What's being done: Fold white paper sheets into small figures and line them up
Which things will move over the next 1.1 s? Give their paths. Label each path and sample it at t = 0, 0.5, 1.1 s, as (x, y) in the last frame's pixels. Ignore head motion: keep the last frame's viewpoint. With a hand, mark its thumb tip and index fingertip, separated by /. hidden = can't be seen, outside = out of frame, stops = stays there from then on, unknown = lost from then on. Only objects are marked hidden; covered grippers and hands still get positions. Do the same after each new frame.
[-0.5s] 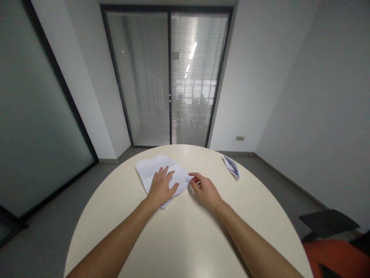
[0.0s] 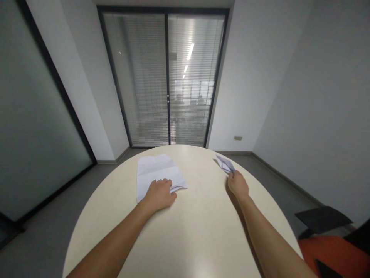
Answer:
creased white paper sheet: (157, 174) (149, 177) (149, 177)
stack of white paper sheets: (157, 179) (149, 184) (149, 184)
folded white paper figure: (226, 164) (175, 173) (173, 177)
left hand: (176, 193)/(172, 190) (179, 176)/(169, 165) (167, 169)/(170, 169)
right hand: (230, 173)/(230, 173) (187, 181)/(184, 174) (185, 186)/(183, 186)

